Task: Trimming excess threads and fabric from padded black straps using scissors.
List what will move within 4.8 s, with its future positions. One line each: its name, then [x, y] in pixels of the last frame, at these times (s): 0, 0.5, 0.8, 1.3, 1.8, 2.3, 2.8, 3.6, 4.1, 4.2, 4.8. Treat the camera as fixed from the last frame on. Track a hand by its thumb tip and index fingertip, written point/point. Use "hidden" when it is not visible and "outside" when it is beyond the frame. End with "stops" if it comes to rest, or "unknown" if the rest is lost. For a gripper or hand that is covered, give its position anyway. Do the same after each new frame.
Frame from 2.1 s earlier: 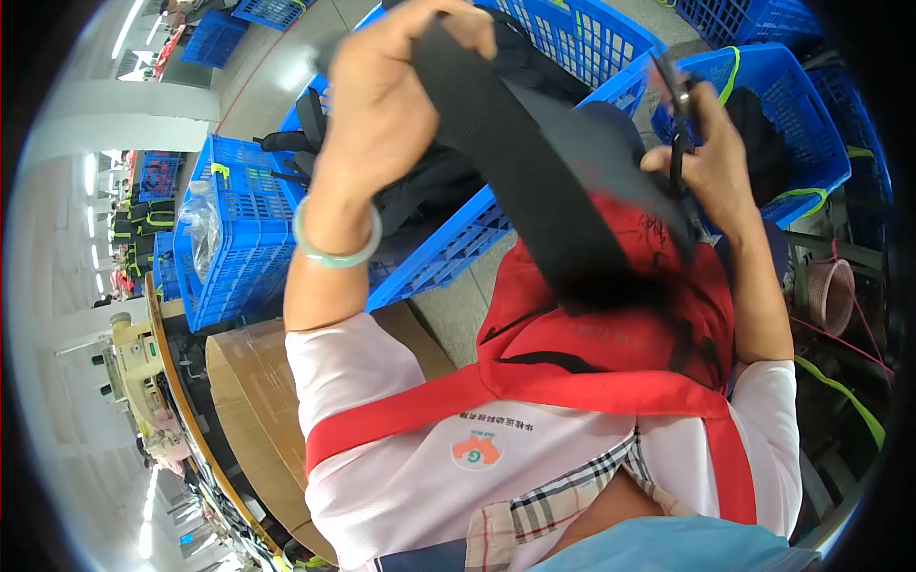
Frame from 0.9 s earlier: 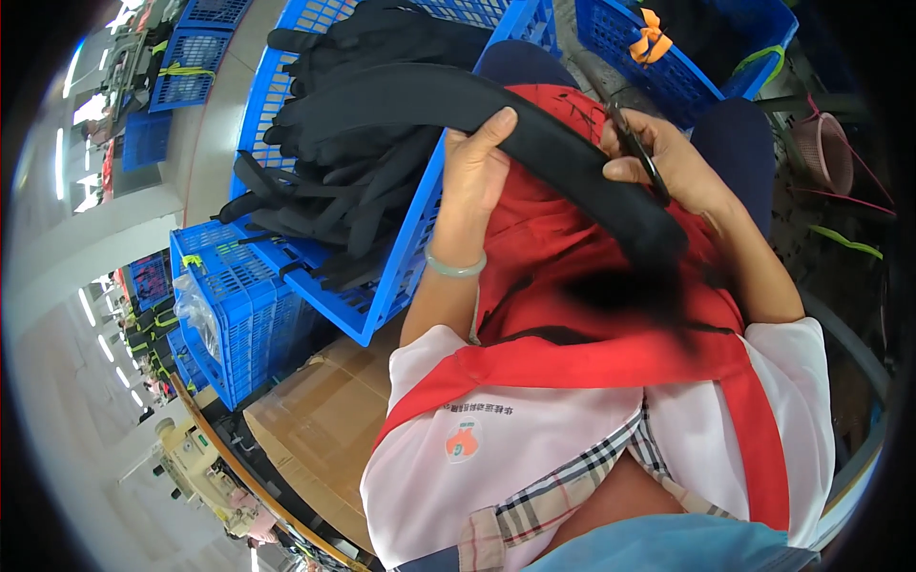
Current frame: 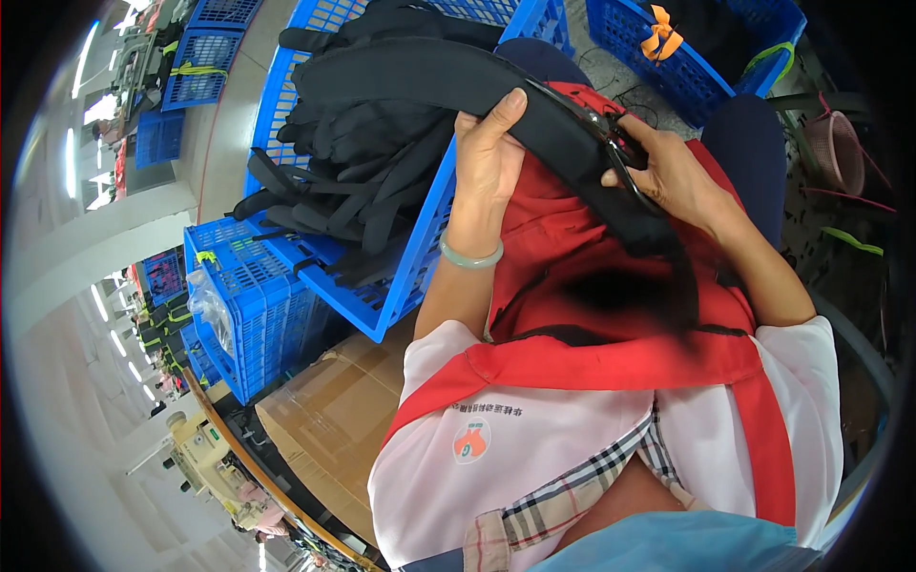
black-handled scissors: [601, 129] [602, 123] [597, 111] [594, 103] [597, 104] [603, 98] [603, 83] [612, 51] [670, 44] [656, 50] [602, 139]
padded black strap: [490, 89] [487, 88] [482, 85] [469, 75] [473, 76] [481, 70] [478, 59] [475, 7] [573, 165] [570, 175] [528, 187]
left hand: [521, 99]/[508, 77] [533, 105]/[520, 80] [537, 102]/[527, 81] [523, 89]/[496, 57] [523, 84]/[513, 65] [538, 83]/[530, 63] [533, 73]/[522, 52] [552, 27]/[540, 3] [552, 200]/[539, 182] [582, 140]/[569, 131] [512, 74]/[511, 66]
right hand: [600, 186]/[618, 134] [596, 171]/[612, 133] [594, 160]/[611, 126] [588, 161]/[611, 121] [592, 163]/[610, 124] [598, 152]/[616, 120] [596, 146]/[616, 95] [595, 94]/[612, 79] [624, 73]/[645, 73] [615, 79]/[628, 82] [588, 211]/[607, 158]

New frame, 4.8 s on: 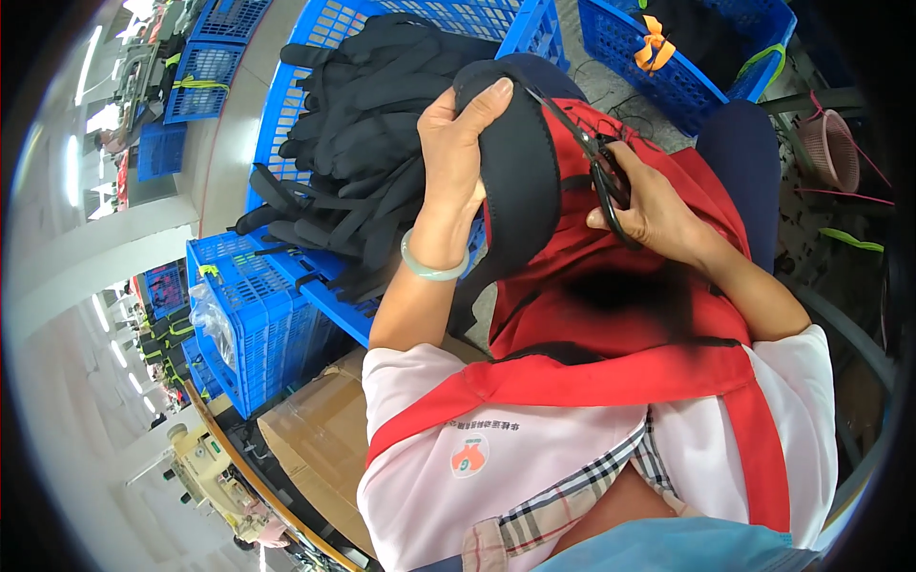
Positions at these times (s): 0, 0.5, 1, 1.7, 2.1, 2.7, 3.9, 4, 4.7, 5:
black-handled scissors: [595, 152] [590, 142] [581, 147] [604, 136] [622, 135] [664, 152] [699, 174] [705, 174] [731, 177] [736, 172]
padded black strap: [524, 200] [527, 203] [528, 202] [532, 205] [538, 205] [558, 213] [582, 228] [585, 228] [601, 243] [602, 248]
left hand: [506, 90]/[506, 83] [516, 93]/[515, 86] [503, 90]/[505, 86] [537, 97]/[536, 90] [555, 100]/[554, 92] [601, 133]/[602, 120] [644, 168]/[643, 157] [649, 173]/[648, 159] [676, 208]/[678, 188] [680, 216]/[682, 196]
right hand: [584, 222]/[601, 170] [582, 208]/[604, 172] [566, 206]/[596, 170] [597, 203]/[619, 167] [618, 204]/[638, 163] [661, 211]/[682, 188] [702, 234]/[711, 205] [710, 233]/[719, 207] [738, 247]/[758, 193] [743, 244]/[761, 169]

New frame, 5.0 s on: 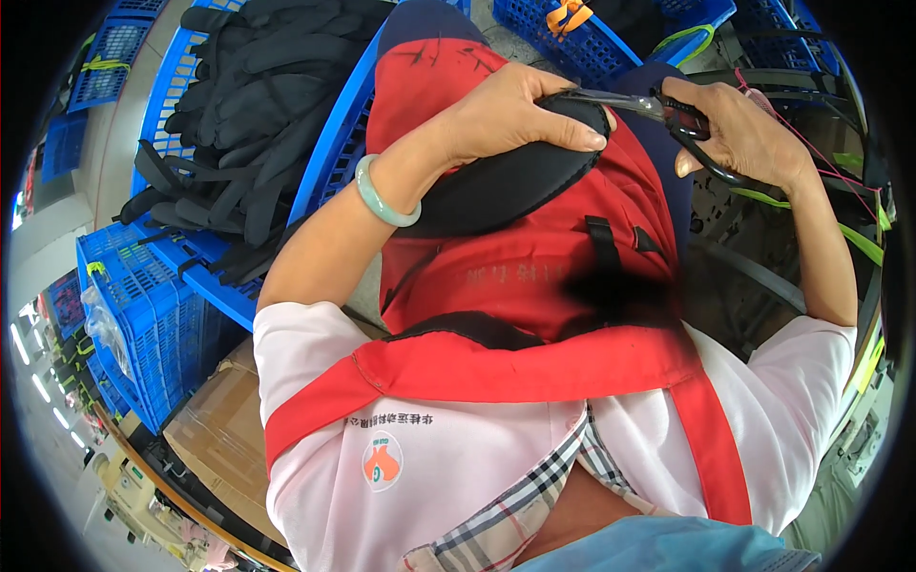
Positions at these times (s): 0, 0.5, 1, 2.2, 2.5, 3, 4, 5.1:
black-handled scissors: [660, 110] [660, 100] [681, 13] [560, 128] [555, 126] [556, 126] [535, 115] [521, 104]
padded black strap: [505, 186] [509, 190] [548, 142] [406, 46] [413, 49] [414, 52] [420, 58] [385, 40]
left hand: [598, 147]/[598, 131] [601, 155]/[597, 143] [494, 122]/[491, 101] [481, 106]/[469, 71] [483, 104]/[471, 68] [476, 99]/[469, 68] [453, 79]/[451, 59] [460, 92]/[448, 61]
right hand: [671, 180]/[686, 111] [674, 158]/[692, 90] [639, 59]/[611, 30] [569, 202]/[571, 143] [568, 205]/[567, 142] [550, 172]/[574, 154] [534, 157]/[552, 139] [528, 161]/[529, 104]

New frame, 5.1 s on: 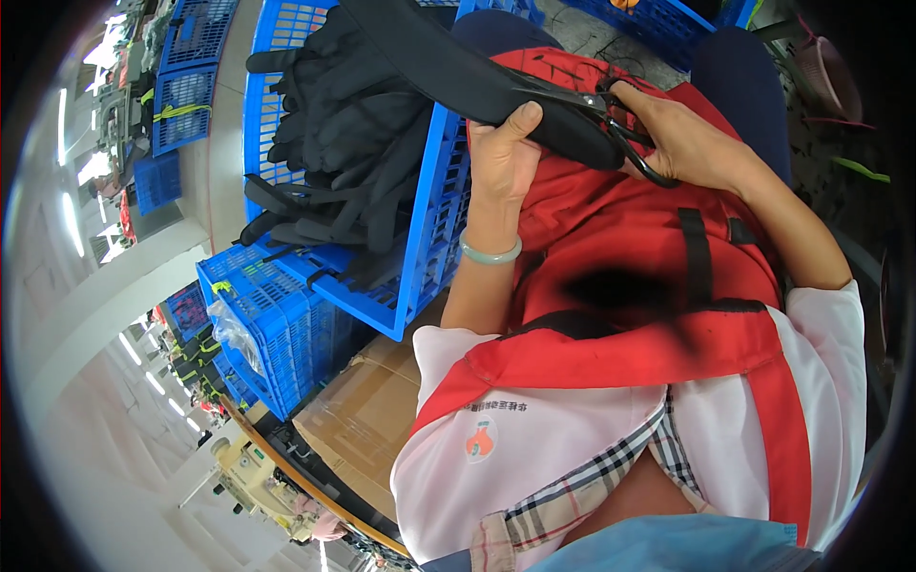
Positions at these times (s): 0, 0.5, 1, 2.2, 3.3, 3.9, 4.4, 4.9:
black-handled scissors: [603, 107] [603, 115] [598, 96] [599, 97] [593, 84] [585, 22] outside outside
padded black strap: [451, 71] [456, 74] [465, 68] [493, 67] [499, 91] [531, 59] outside outside
left hand: [539, 110]/[518, 79] [521, 104]/[508, 77] [528, 95]/[507, 64] [537, 88]/[526, 63] [498, 87]/[478, 57] [476, 48]/[485, 29] [641, 100]/[646, 86] [656, 124]/[666, 109]
right hand: [620, 167]/[610, 105] [617, 141]/[614, 116] [609, 139]/[608, 91] [603, 133]/[605, 103] [618, 128]/[606, 92] [620, 122]/[611, 105] outside outside

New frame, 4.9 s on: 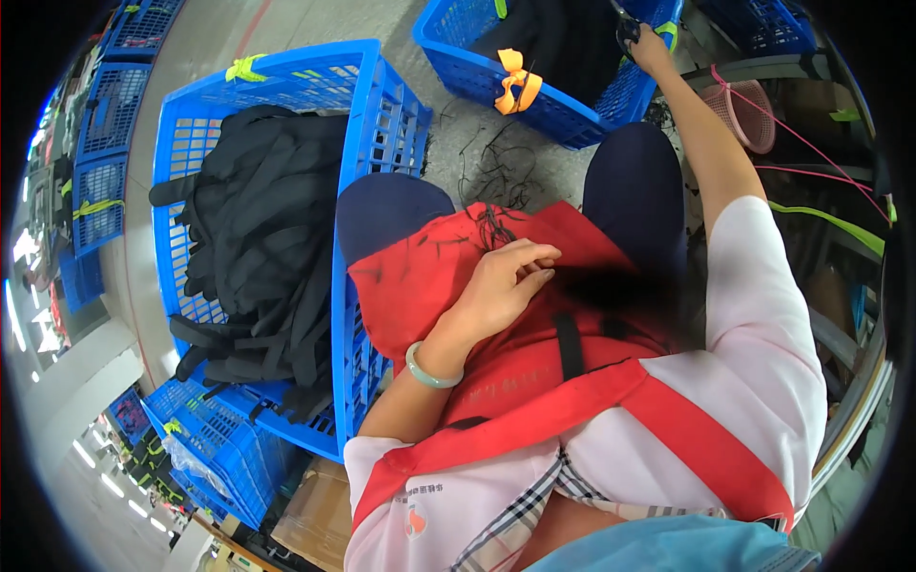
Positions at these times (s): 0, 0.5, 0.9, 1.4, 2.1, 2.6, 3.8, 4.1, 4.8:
black-handled scissors: [625, 26] [600, 77] [561, 106] [412, 231] [473, 283] [481, 267] [466, 288] [456, 293] [455, 294]
padded black strap: hidden hidden [310, 271] [323, 352] [327, 300] [324, 297] [313, 309] [307, 317] [306, 315]
left hand: [544, 275]/[555, 255] [316, 268]/[310, 254] [308, 289]/[299, 278] [314, 374]/[297, 350] [391, 313]/[378, 284] [400, 316]/[389, 294] [371, 316]/[350, 289] [371, 324]/[352, 303] [378, 325]/[355, 301]
right hand: [626, 37]/[638, 30] [608, 97]/[606, 76] [577, 123]/[572, 99] [426, 282]/[406, 240] [457, 318]/[462, 294] [464, 309]/[472, 286] [480, 337]/[474, 290] [470, 354]/[471, 277] [460, 346]/[474, 292]

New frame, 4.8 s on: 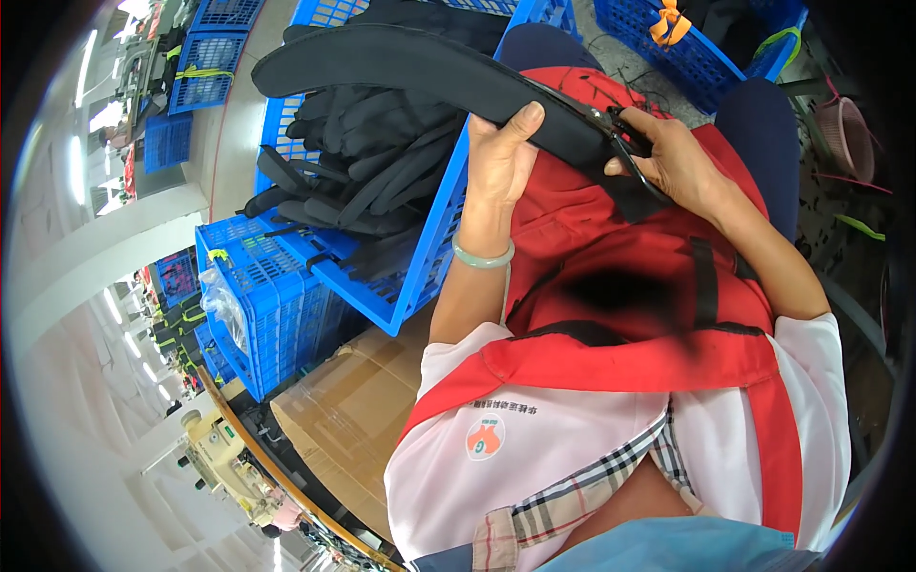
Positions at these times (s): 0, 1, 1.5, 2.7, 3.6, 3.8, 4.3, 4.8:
black-handled scissors: [607, 124] [599, 120] [596, 115] [601, 103] [597, 96] [600, 93] [592, 70] [593, 74]
padded black strap: [461, 77] [451, 80] [445, 76] [470, 73] [469, 69] [469, 69] [460, 56] [458, 53]
left hand: [534, 107]/[516, 82] [523, 106]/[506, 81] [504, 97]/[492, 80] [525, 86]/[509, 66] unknown
right hand: [603, 173]/[620, 137] [592, 167]/[614, 131] [592, 168]/[608, 128] [589, 154]/[606, 112] [595, 157]/[606, 112] [598, 150]/[607, 111] [595, 135]/[614, 83] [596, 139]/[609, 84]

